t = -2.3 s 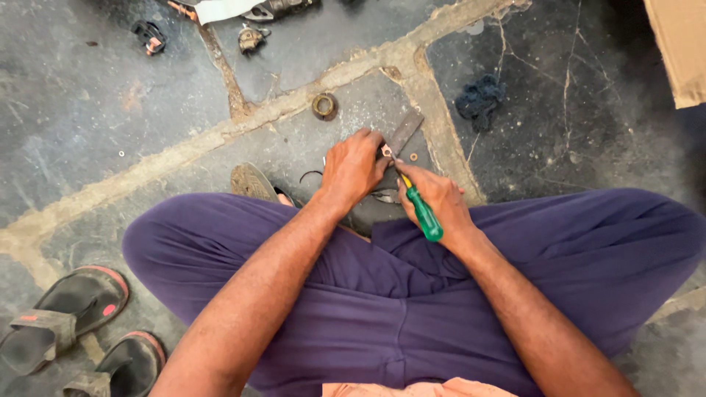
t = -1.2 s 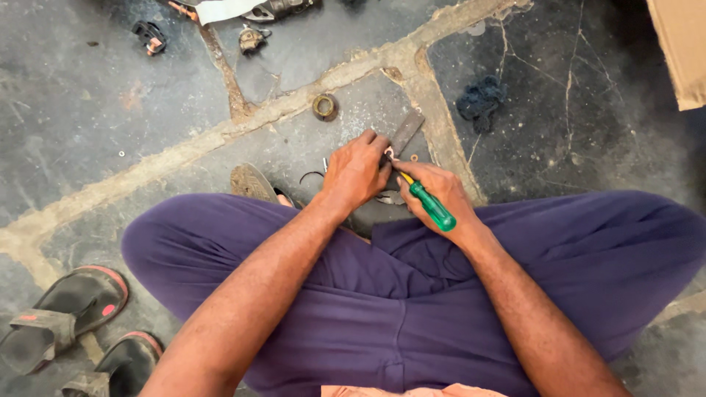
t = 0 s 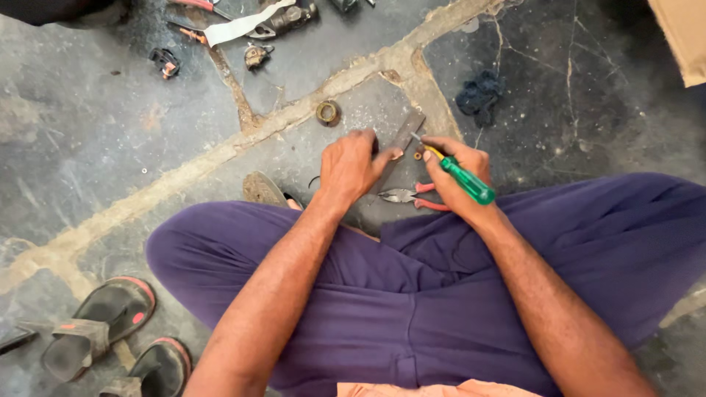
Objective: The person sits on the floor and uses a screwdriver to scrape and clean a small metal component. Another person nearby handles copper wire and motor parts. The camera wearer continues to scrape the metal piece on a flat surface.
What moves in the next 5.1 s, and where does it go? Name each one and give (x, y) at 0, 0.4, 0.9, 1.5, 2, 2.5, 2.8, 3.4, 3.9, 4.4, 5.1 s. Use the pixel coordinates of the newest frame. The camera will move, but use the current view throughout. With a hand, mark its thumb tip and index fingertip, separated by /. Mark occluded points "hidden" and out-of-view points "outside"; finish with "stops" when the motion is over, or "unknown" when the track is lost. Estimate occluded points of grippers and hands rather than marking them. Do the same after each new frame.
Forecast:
green-handled screwdriver: (455, 170) (448, 168) (427, 185) (420, 190) (417, 193) (418, 195) (417, 193) stops
small copper contact plate: (397, 154) (395, 152) (388, 146) (384, 149) stops
left hand: (389, 151)/(367, 145) (387, 159)/(403, 143) (391, 157)/(383, 146) (387, 158)/(378, 147) stops
right hand: (425, 150)/(420, 135) (422, 157)/(417, 140) (408, 176)/(403, 157) (402, 181)/(399, 164) stops

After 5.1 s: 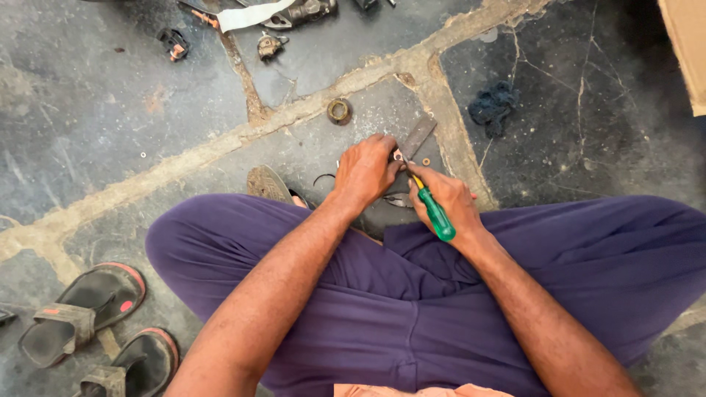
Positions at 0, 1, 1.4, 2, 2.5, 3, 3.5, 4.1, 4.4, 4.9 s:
green-handled screwdriver: (427, 198) (428, 200) (429, 206) (424, 197) (418, 191) (422, 185) (422, 189) (425, 189) (429, 191) (442, 187)
left hand: (400, 165)/(392, 153) (401, 165)/(393, 152) (400, 165)/(394, 154) (398, 166)/(391, 153) (398, 162)/(392, 148) (398, 163)/(391, 149) (398, 164)/(391, 146) (400, 166)/(396, 146) (400, 166)/(403, 144) (392, 162)/(400, 135)
right hand: (412, 187)/(410, 167) (413, 188)/(412, 169) (413, 188)/(412, 168) (411, 186)/(408, 168) (407, 184)/(406, 163) (405, 181)/(405, 163) (406, 182)/(405, 164) (408, 181)/(407, 162) (411, 182)/(413, 163) (422, 176)/(419, 163)

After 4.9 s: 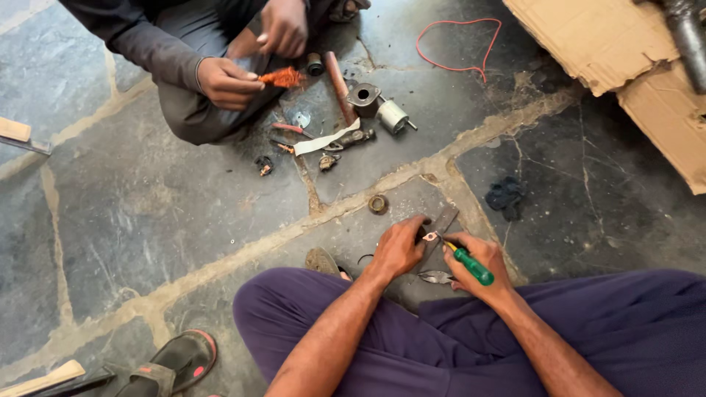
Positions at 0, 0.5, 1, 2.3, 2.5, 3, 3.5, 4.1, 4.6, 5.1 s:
green-handled screwdriver: (464, 259) (455, 262) (453, 259) (456, 264) (458, 266) (454, 265) (454, 261) (453, 261) (475, 248) (464, 246)
right hand: (445, 249)/(443, 239) (439, 255)/(438, 240) (439, 254)/(438, 238) (440, 258)/(438, 244) (439, 256)/(436, 241) (438, 256)/(435, 242) (438, 253)/(436, 239) (436, 250)/(435, 237) (450, 236)/(450, 225) (447, 237)/(449, 225)

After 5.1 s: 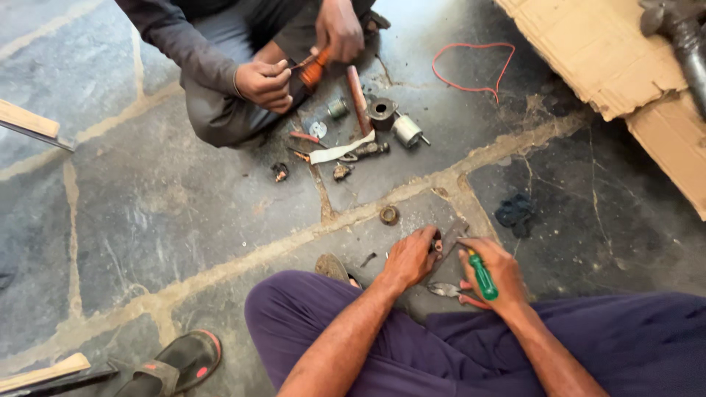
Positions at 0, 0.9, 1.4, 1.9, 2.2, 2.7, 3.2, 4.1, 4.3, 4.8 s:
green-handled screwdriver: (477, 265) (494, 237) (499, 240) (489, 244) (485, 229) stops
small copper contact plate: (438, 246) (441, 246) (428, 251) (408, 258) (436, 259) (472, 240) hidden hidden hidden (446, 252)
left hand: (438, 254)/(437, 237) (437, 244)/(432, 237) (386, 210)/(414, 222) (348, 234)/(428, 201) (389, 225)/(462, 216) (457, 251)/(439, 235) (412, 276)/(417, 238) (420, 277)/(437, 226) (421, 280)/(435, 226) (421, 277)/(434, 219)
right hand: (460, 255)/(462, 243) (476, 245)/(495, 263) (479, 244)/(497, 257) (480, 253)/(502, 255) (462, 262)/(465, 236) (476, 250)/(479, 249) (472, 249)/(466, 236) (440, 266)/(439, 258) (441, 256)/(443, 249) (445, 257)/(448, 244)

